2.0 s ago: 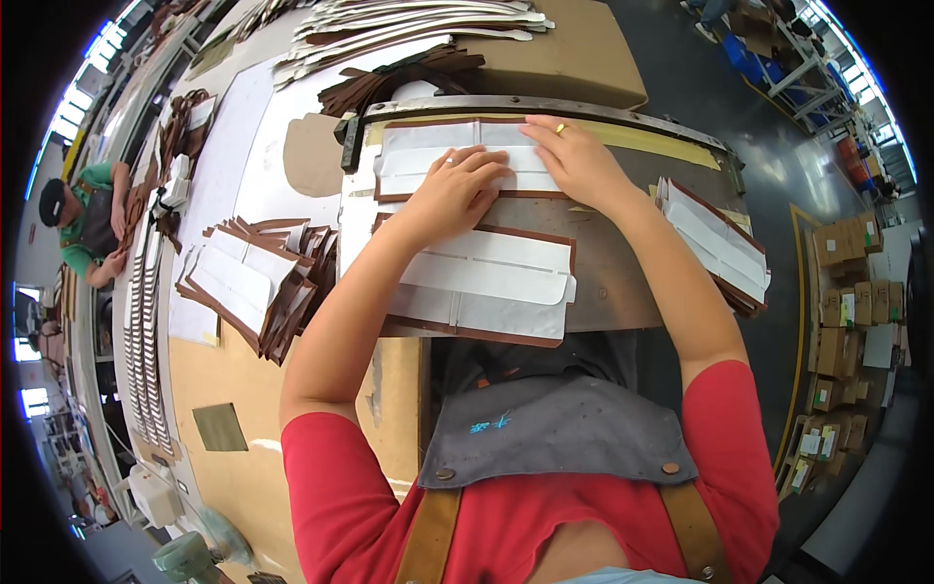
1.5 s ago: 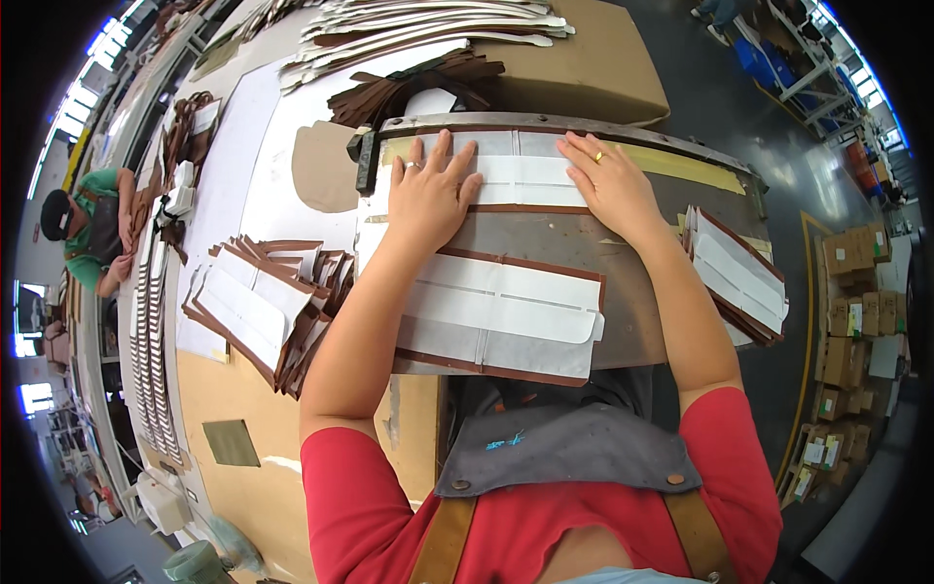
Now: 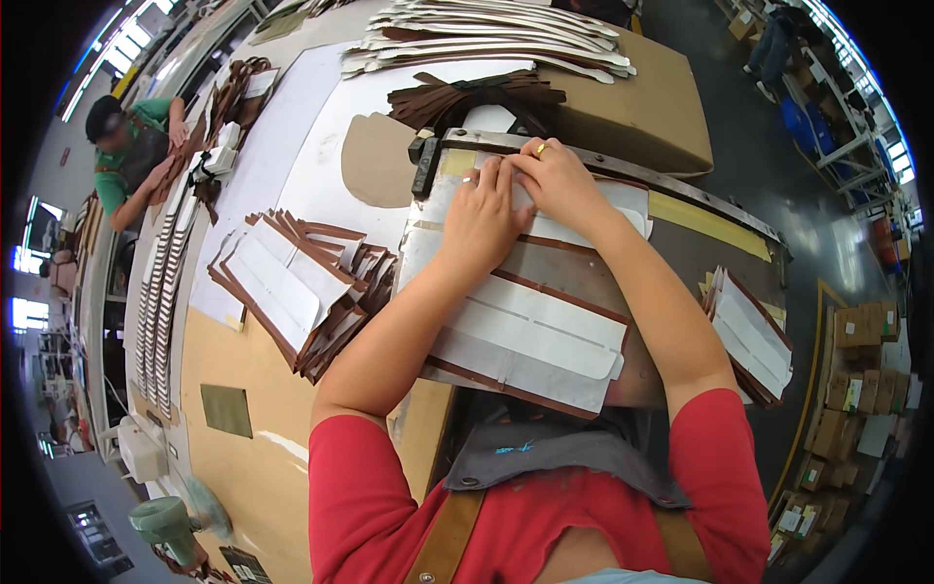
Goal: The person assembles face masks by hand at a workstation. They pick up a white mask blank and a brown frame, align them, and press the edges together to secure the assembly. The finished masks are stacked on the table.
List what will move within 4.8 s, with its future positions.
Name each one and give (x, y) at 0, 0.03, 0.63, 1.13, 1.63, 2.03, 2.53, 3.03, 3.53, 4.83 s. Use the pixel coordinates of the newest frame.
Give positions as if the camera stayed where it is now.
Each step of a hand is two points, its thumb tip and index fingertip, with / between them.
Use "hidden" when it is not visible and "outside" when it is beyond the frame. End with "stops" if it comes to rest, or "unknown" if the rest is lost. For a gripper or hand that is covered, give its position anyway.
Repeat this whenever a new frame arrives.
white panel with brown edges: (552, 209) (550, 209) (553, 209) (556, 208) (756, 295) (757, 336) stops
white panel with brown edges: (522, 340) (522, 340) (522, 340) (522, 340) (529, 309) (562, 216) (556, 208) (557, 204) (556, 214) (545, 215)
left hand: (532, 207)/(509, 166) (532, 206)/(506, 163) (533, 201)/(508, 157) (532, 196)/(504, 149) (528, 326)/(539, 280) (566, 229)/(558, 190) (533, 205)/(530, 171) (523, 199)/(520, 164) (519, 205)/(515, 174) (489, 187)/(495, 160)
right hand: (522, 176)/(512, 158) (522, 178)/(512, 160) (620, 202)/(618, 185) (646, 213)/(655, 220) (816, 330)/(813, 329) (751, 289)/(753, 281) (621, 216)/(619, 190) (616, 218)/(615, 194) (618, 227)/(616, 203) (591, 200)/(582, 183)

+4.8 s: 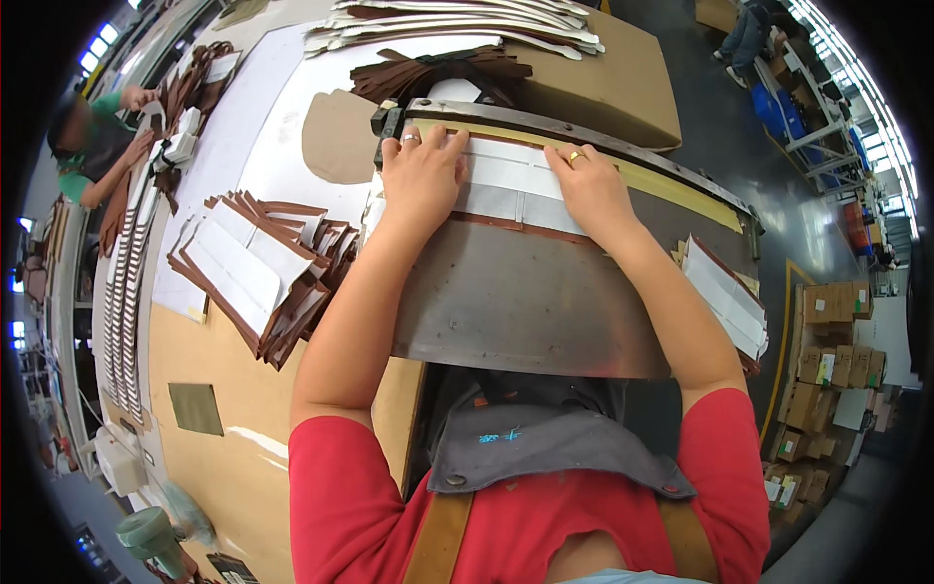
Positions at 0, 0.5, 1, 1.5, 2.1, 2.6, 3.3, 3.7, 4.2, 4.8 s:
white panel with brown edges: (514, 187) (521, 189) (527, 202) (549, 230) (542, 130) (517, 175) (525, 178) (526, 180) (530, 183) (529, 187)
left hand: (456, 160)/(462, 132) (456, 163)/(463, 131) (457, 143)/(440, 107) (502, 161)/(499, 117) (505, 153)/(494, 105) (490, 184)/(492, 151) (501, 180)/(505, 149) (501, 180)/(506, 151) (502, 186)/(482, 143) (503, 185)/(463, 134)
right hand: (560, 173)/(552, 155) (578, 169)/(581, 154) (579, 185)/(581, 188) (539, 135)/(533, 144) (638, 109)/(641, 107) (588, 191)/(582, 169) (592, 191)/(587, 168) (592, 187)/(586, 165) (492, 148)/(482, 134) (500, 160)/(482, 133)

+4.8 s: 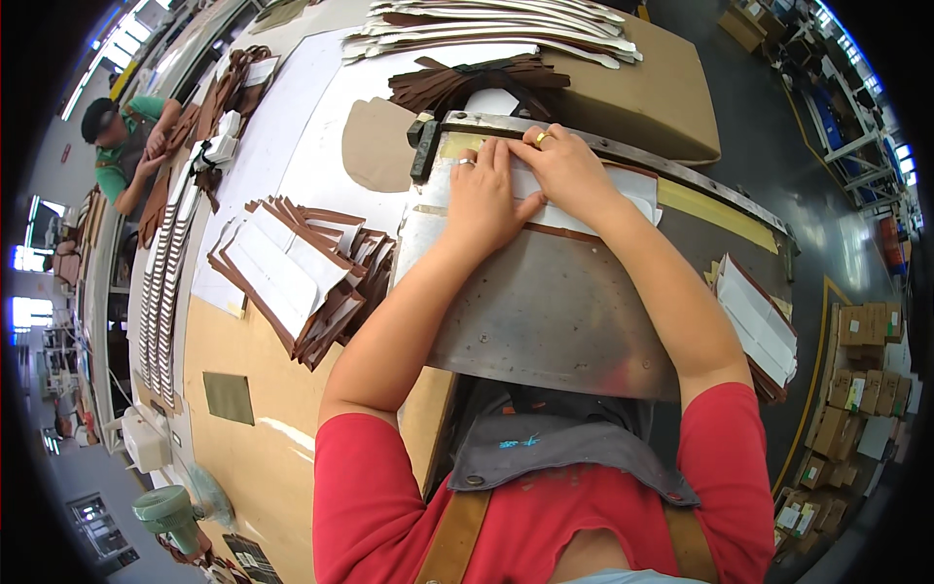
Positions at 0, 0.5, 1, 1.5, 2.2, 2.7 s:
white panel with brown edges: (566, 199) (558, 194) (572, 196) (559, 189) (568, 291) (595, 303)
left hand: (539, 197)/(499, 146) (546, 189)/(499, 141) (543, 185)/(497, 142) (536, 183)/(502, 140) (517, 241)/(505, 188) (527, 241)/(522, 202)
right hand: (536, 172)/(518, 145) (600, 178)/(602, 163) (670, 198)/(675, 191) (599, 185)/(598, 166) (540, 231)/(546, 214) (610, 262)/(605, 263)

